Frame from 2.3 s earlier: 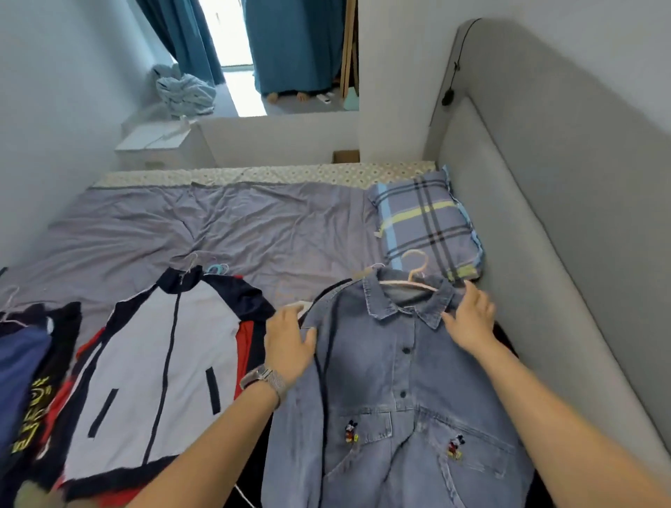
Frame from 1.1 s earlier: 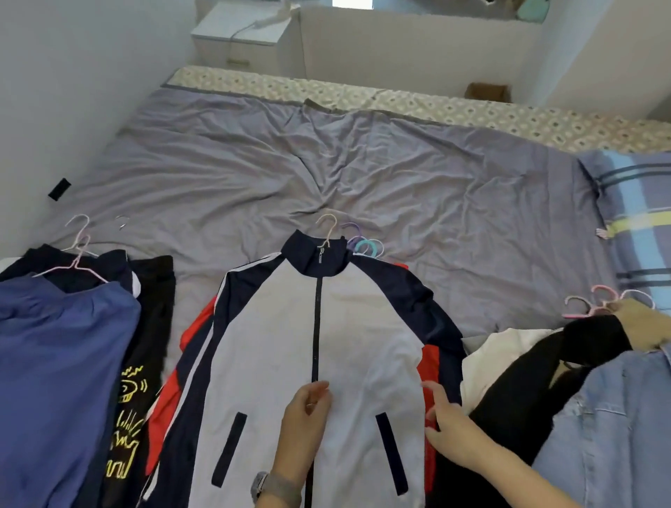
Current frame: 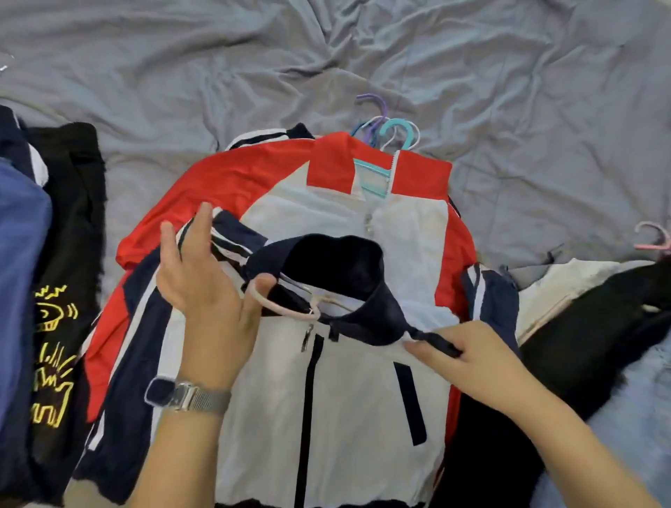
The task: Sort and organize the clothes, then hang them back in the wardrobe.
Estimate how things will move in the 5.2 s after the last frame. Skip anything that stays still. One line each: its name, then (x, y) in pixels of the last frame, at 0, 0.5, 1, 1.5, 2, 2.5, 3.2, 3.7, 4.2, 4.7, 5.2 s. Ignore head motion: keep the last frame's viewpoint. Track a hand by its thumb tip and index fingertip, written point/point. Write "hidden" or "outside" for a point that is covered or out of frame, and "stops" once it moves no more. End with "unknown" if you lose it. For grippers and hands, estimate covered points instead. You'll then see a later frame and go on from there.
navy and white zip jacket on hanger: (320, 377) (394, 460) hidden hidden hidden hidden hidden outside (623, 375) stops
red and white zip jacket on hanger: (335, 215) (335, 215) (335, 215) (335, 215) (335, 215) (335, 215) (335, 215) (335, 215) (335, 215) (335, 215) (319, 323)
left hand: (266, 260)/(222, 217) outside unknown
right hand: (407, 343)/(459, 361) outside unknown

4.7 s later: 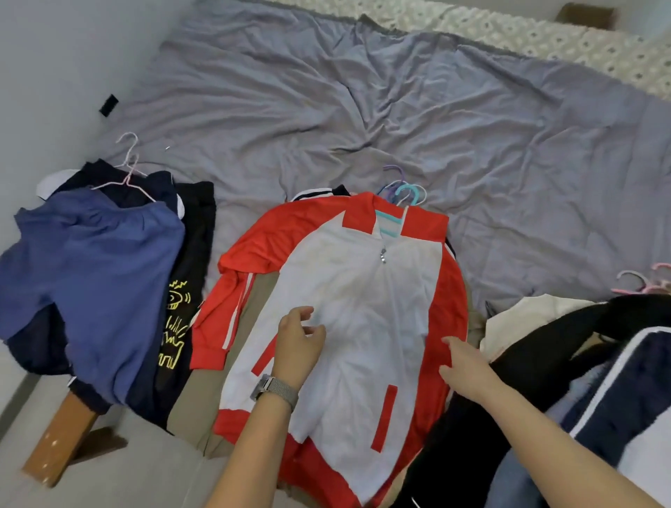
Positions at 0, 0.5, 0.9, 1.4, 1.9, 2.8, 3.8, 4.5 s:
red and white zip jacket on hanger: (351, 335) (345, 323) (332, 330) (366, 490) hidden hidden hidden hidden
left hand: (319, 325)/(311, 308) (316, 337)/(311, 320) (296, 308)/(286, 290) (317, 426)/(333, 423) unknown
right hand: (444, 369)/(446, 343) (418, 267)/(429, 267) (376, 262)/(392, 290) outside unknown

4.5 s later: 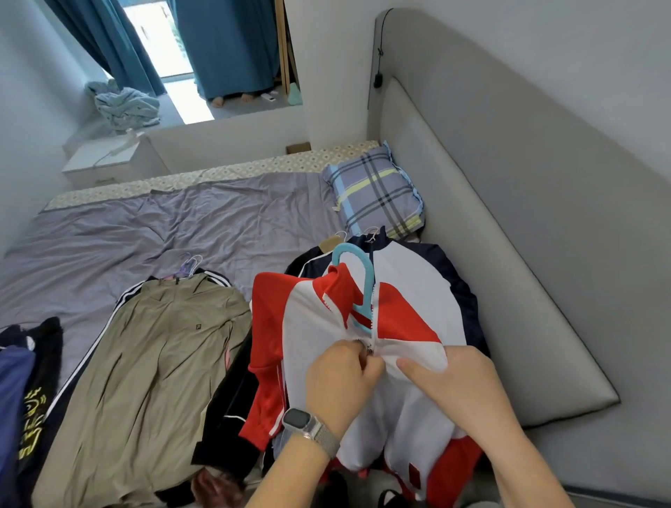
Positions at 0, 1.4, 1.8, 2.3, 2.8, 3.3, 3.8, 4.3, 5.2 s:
red and white zip jacket on hanger: (372, 377) (370, 383) (374, 385) (376, 384) (417, 376) (422, 323) (389, 340) (388, 327) (388, 327)
left hand: (374, 356)/(360, 370) (345, 333)/(352, 348) (341, 325)/(336, 341) (336, 321)/(353, 332) (309, 304)/(288, 315) (293, 262)/(291, 277) (298, 254)/(296, 241) (245, 339)/(234, 330) (142, 370)/(141, 361)
right hand: (398, 355)/(419, 374) (375, 340)/(388, 353) (371, 340)/(385, 362) (367, 347)/(383, 370) (428, 306)/(487, 330) (445, 230)/(457, 239) (409, 223)/(405, 221) (320, 297)/(308, 288) (191, 337)/(207, 325)

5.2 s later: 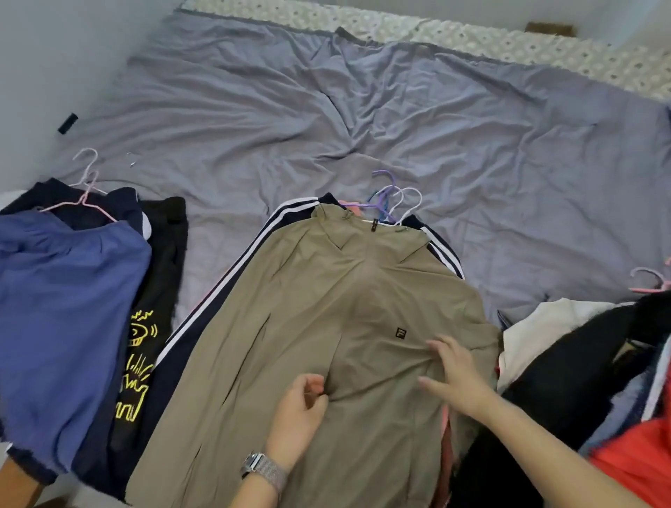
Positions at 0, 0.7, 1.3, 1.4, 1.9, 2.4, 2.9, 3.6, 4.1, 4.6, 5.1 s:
khaki zip jacket on hanger: (330, 361) (319, 386) outside outside hidden hidden hidden hidden outside outside outside
left hand: (322, 401)/(325, 384) (293, 349)/(294, 319) outside outside unknown
right hand: (415, 376)/(426, 345) (374, 369)/(400, 392) outside outside unknown

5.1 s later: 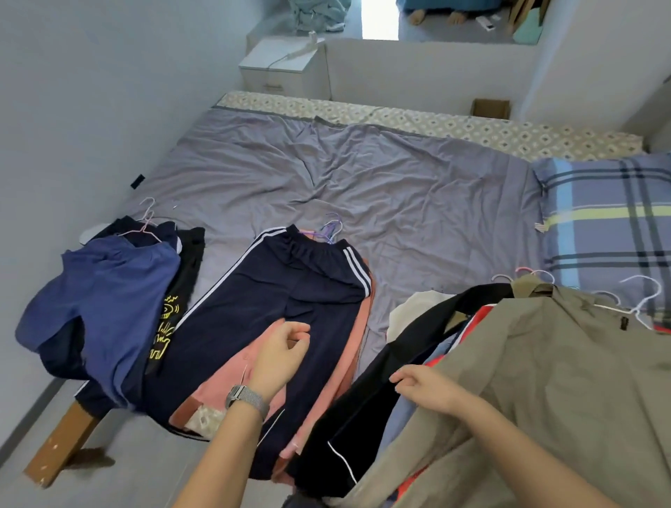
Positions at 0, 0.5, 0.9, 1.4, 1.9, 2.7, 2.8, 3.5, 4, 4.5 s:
navy striped track pants on hanger: (278, 309) (278, 309) (278, 309) (279, 297) (268, 297) (253, 416) (230, 444) outside outside outside
left hand: (305, 338)/(310, 328) (254, 311)/(257, 308) (268, 305)/(273, 300) (260, 312)/(264, 307) (255, 264)/(256, 250) (171, 401)/(168, 395) (124, 449)/(116, 437) outside outside outside
right hand: (403, 387)/(390, 382) (335, 345)/(339, 334) (346, 305)/(355, 288) (321, 269)/(341, 264) (298, 291)/(324, 306) (328, 431)/(336, 379) (294, 459)/(313, 389) outside outside outside

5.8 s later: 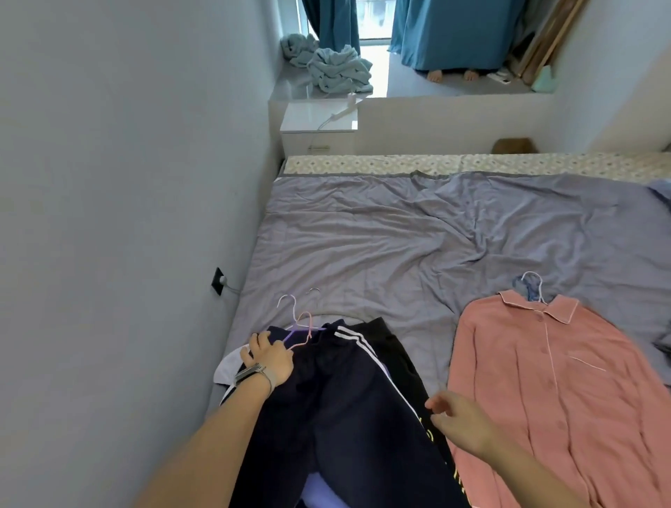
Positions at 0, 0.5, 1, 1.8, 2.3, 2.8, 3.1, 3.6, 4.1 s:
navy striped track pants on hanger: (335, 419) (317, 410) stops
pink pajama shirt on hanger: (556, 403) (556, 403) (556, 403) (556, 403) (556, 403) (552, 392) (578, 400) outside outside
left hand: (288, 349)/(286, 346) (458, 382)/(452, 359) (648, 388)/(621, 359) (577, 352)/(556, 333) (556, 358)/(539, 342) (569, 372)/(551, 355) (579, 384)/(563, 366) outside outside
right hand: (437, 421)/(425, 412) (578, 436)/(566, 426) outside (623, 350)/(622, 335) (588, 335)/(586, 324) (598, 353)/(601, 333) (615, 339)/(613, 354) outside outside

